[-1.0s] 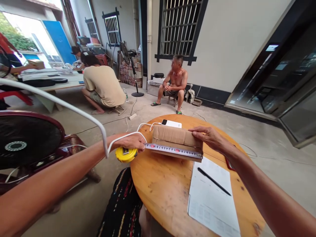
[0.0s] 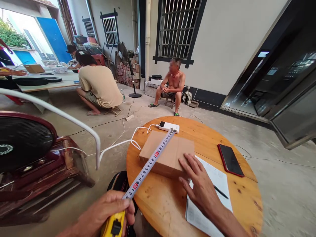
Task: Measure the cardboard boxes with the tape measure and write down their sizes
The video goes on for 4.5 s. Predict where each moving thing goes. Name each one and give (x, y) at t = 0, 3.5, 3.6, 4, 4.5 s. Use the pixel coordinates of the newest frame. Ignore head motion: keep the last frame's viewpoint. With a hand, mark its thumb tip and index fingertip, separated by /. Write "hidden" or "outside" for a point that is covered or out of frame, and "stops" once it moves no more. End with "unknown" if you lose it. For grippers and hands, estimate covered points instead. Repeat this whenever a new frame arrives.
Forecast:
yellow tape measure: (115, 225) hidden (146, 236) (184, 216) (188, 210)
brown cardboard box: (167, 153) (165, 132) stops
black pen: (220, 192) (220, 192) (210, 178) (260, 182) (249, 171)
right hand: (185, 174)/(180, 159) (214, 176)/(209, 174) (214, 182)/(211, 182) (245, 182)/(242, 178) (231, 169)/(224, 173)

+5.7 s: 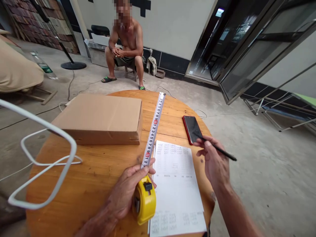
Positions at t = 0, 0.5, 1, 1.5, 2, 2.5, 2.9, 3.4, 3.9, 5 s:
black pen: (214, 145) (186, 156) (180, 154) (177, 160) (175, 160) (174, 160) (178, 158) (177, 159) (184, 156) (176, 159)
right hand: (208, 142)/(205, 139) (171, 152)/(168, 152) (168, 151)/(167, 155) (164, 156)/(161, 158) (162, 156)/(159, 158) (161, 156)/(159, 160) (164, 155)/(162, 157) (164, 155)/(162, 158) (170, 152)/(168, 154) (163, 155)/(161, 158)

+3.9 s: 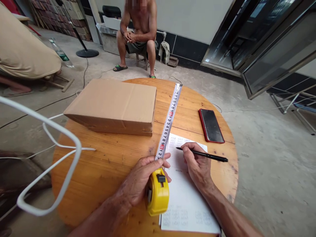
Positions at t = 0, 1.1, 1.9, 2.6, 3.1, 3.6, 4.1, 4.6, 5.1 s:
black pen: (202, 154) (192, 156) (192, 156) (196, 154) (195, 153) (192, 155) stops
right hand: (185, 148)/(182, 150) (177, 151)/(174, 153) (177, 150)/(174, 153) (180, 149)/(178, 151) (180, 149)/(178, 152) (178, 150)/(175, 153) stops

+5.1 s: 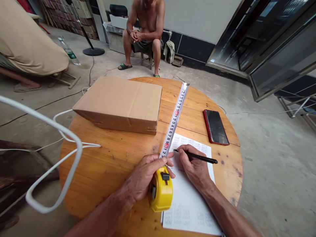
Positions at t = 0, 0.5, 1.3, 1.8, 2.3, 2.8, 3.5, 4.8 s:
yellow tape measure: (161, 189) (161, 189) (161, 189) (162, 189) (162, 189) (161, 189) (162, 189) (158, 197)
black pen: (196, 156) (198, 155) (198, 155) (202, 155) (199, 154) (199, 155) (210, 155) (195, 171)
right hand: (181, 150)/(178, 153) (183, 149)/(180, 153) (183, 150)/(180, 152) (186, 149)/(183, 152) (184, 148)/(181, 152) (184, 150)/(181, 153) (192, 145)/(189, 146) (208, 183)/(203, 169)

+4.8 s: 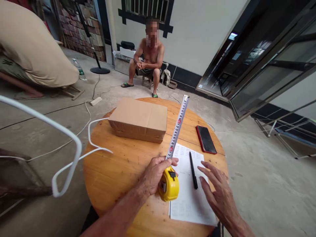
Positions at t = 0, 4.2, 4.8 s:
yellow tape measure: (169, 184) hidden outside
brown cardboard box: (139, 120) (130, 169) (132, 164)
right hand: (203, 178)/(198, 168) (160, 198)/(143, 190) (155, 192)/(143, 184)

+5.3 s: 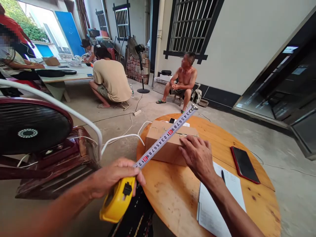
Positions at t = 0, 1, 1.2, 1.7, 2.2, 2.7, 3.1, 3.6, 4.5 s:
yellow tape measure: (118, 199) (153, 184) (152, 182) (156, 184) (157, 184) (148, 191) (145, 193) (145, 193) (187, 213)
brown cardboard box: (171, 143) (171, 128) (171, 128) (171, 129) (171, 128) (176, 126) (169, 137) (177, 128) (176, 124)
black pen: (223, 177) (223, 177) (223, 177) (223, 177) (223, 177) (223, 177) (223, 177) (223, 177) (232, 188)
left hand: (142, 169)/(144, 184) (158, 162)/(161, 169) (158, 160)/(160, 168) (160, 162)/(162, 170) (160, 162)/(162, 169) (152, 165)/(156, 174) (149, 169)/(153, 177) (150, 173)/(153, 183) (195, 185)/(197, 197)
right hand: (182, 147)/(180, 140) (181, 116)/(179, 117) (181, 116)/(179, 118) (181, 117)/(179, 118) (180, 116)/(179, 118) (188, 118)/(188, 117) (177, 144)/(177, 131) (184, 131)/(184, 122) (233, 196)/(224, 193)

